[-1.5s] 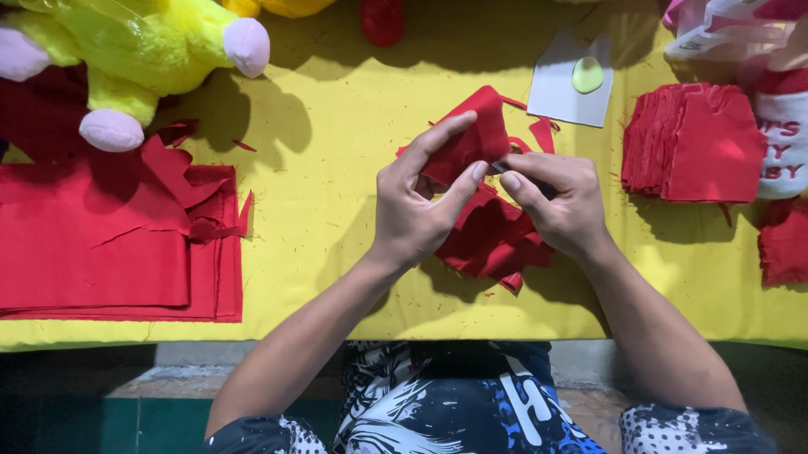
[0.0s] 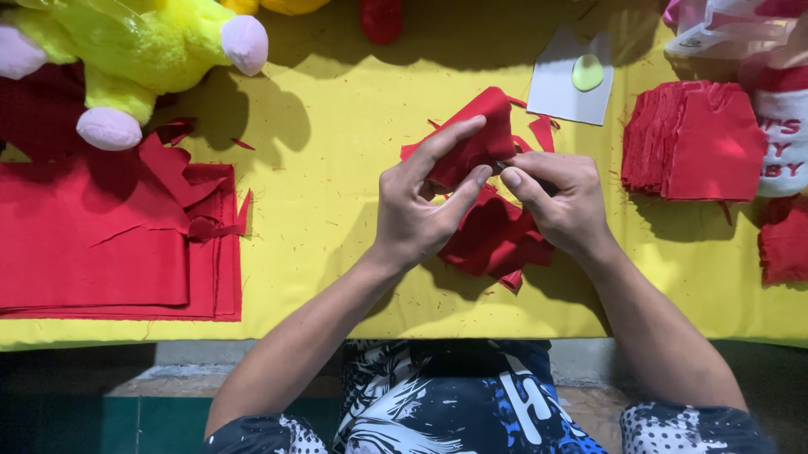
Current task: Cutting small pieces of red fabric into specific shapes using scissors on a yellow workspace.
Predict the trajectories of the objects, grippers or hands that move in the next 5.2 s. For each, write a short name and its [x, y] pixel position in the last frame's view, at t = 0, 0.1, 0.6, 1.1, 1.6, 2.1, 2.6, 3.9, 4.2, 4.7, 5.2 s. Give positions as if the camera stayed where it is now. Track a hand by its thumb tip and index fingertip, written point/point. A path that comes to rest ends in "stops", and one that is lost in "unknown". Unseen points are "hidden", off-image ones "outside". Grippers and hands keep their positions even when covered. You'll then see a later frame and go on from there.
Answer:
small red fabric piece: [470, 140] [470, 140] [472, 142] [474, 143] [477, 146] [482, 149] [483, 151] [488, 157] [488, 158] [492, 163] [484, 155]
black thread snip scissors: [530, 179] [530, 179] [532, 180] [534, 182] [534, 182] [536, 183] [536, 184] [538, 190] stops
left hand: [485, 169]/[475, 118] [486, 169]/[477, 118] [487, 171]/[481, 122] [488, 173]/[482, 124] [491, 176]/[487, 129] [490, 178]/[489, 130] [494, 183]/[495, 132] [498, 191]/[509, 141] [494, 194]/[508, 143] [492, 200]/[510, 150] [491, 192]/[505, 130]
right hand: [505, 166]/[493, 173] [505, 167]/[494, 172] [504, 171]/[493, 172] [506, 172]/[495, 168] [507, 172]/[494, 172] [502, 174]/[504, 194] [499, 172]/[515, 202] [511, 186]/[532, 208] [513, 186]/[530, 207] [512, 190]/[522, 206] [508, 196]/[514, 199]

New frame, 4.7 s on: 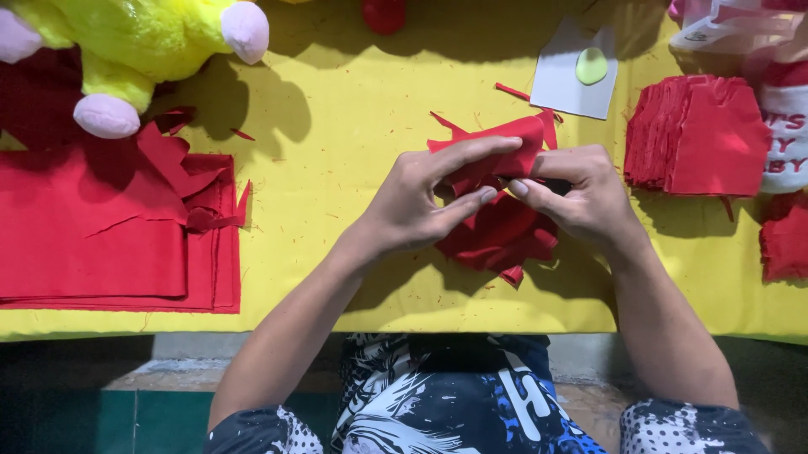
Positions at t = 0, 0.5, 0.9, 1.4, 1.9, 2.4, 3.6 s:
small red fabric piece: [495, 154] [487, 146] [465, 134] [461, 156] [474, 202] [484, 213] [500, 166]
black thread snip scissors: [544, 185] [541, 184] [544, 143] [532, 151] [524, 146] [515, 139] hidden
left hand: [495, 191]/[514, 141] [494, 183]/[509, 119] [464, 150]/[486, 111] [458, 158]/[483, 135] [474, 211]/[499, 168] [460, 217]/[496, 171] [477, 145]/[486, 130]
right hand: [514, 182]/[524, 199] [510, 189]/[516, 192] [517, 145]/[521, 116] [518, 150]/[521, 129] [506, 186]/[491, 133] [508, 196]/[493, 161] [514, 163]/[508, 160]

